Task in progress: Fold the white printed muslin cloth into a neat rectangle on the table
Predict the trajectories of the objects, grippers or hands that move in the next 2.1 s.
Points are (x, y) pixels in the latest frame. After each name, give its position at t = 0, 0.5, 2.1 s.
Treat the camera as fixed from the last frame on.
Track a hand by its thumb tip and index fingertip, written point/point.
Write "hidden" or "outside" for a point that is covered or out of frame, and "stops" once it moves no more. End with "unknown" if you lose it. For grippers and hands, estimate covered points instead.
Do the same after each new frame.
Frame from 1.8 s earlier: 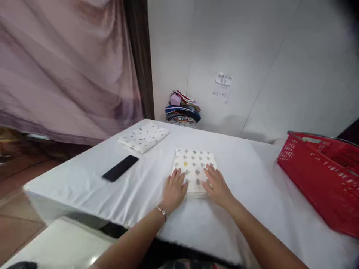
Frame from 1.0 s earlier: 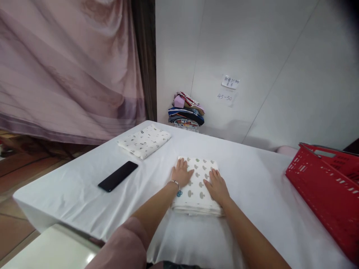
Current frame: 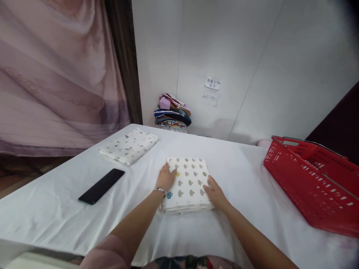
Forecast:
left hand: (175, 169)/(168, 163) (176, 174)/(172, 177) (179, 180)/(174, 181)
right hand: (205, 186)/(209, 176) (207, 182)/(203, 181) (204, 168)/(201, 170)

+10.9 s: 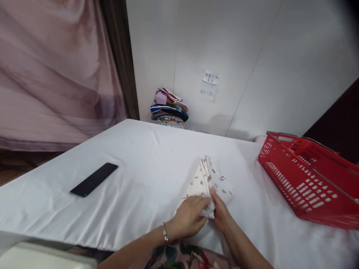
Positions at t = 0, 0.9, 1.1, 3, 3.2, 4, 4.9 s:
white muslin cloth with small scattered prints: (206, 187) (192, 178) (199, 137) (189, 180) (190, 179) (183, 193) (188, 202)
left hand: (206, 220)/(213, 202) (169, 153)/(170, 154) (150, 126)/(150, 124) (168, 198)/(166, 203) (176, 189)/(167, 200) (121, 154)/(126, 159) (195, 163)/(192, 167)
right hand: (211, 186)/(198, 189) (213, 169)/(212, 165) (244, 133)/(244, 129) (229, 193)/(228, 193) (219, 202)/(216, 193) (246, 187)/(241, 181) unknown

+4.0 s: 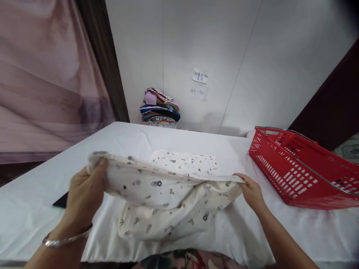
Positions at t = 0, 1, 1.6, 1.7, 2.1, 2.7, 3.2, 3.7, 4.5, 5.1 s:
white muslin cloth with small scattered prints: (177, 194) (182, 203) (210, 189) (211, 189) (192, 176) (190, 170) (180, 171) (177, 172) (168, 181) (163, 180)
left hand: (107, 161)/(113, 165) (188, 163)/(185, 167) (177, 221)/(180, 210) (172, 213)/(176, 206) (86, 178)/(93, 170) (117, 159)/(118, 157) (173, 174)/(173, 167) (170, 163)/(167, 170) (168, 192)/(168, 197) (170, 186)/(171, 192)

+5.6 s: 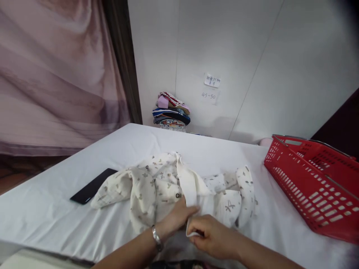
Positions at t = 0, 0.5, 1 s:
white muslin cloth with small scattered prints: (174, 192) (175, 201) (198, 197)
left hand: (197, 203)/(198, 198) (191, 205)/(197, 201) (114, 178)/(131, 174)
right hand: (195, 240)/(189, 242) (198, 192)/(197, 183) (241, 145)/(240, 152)

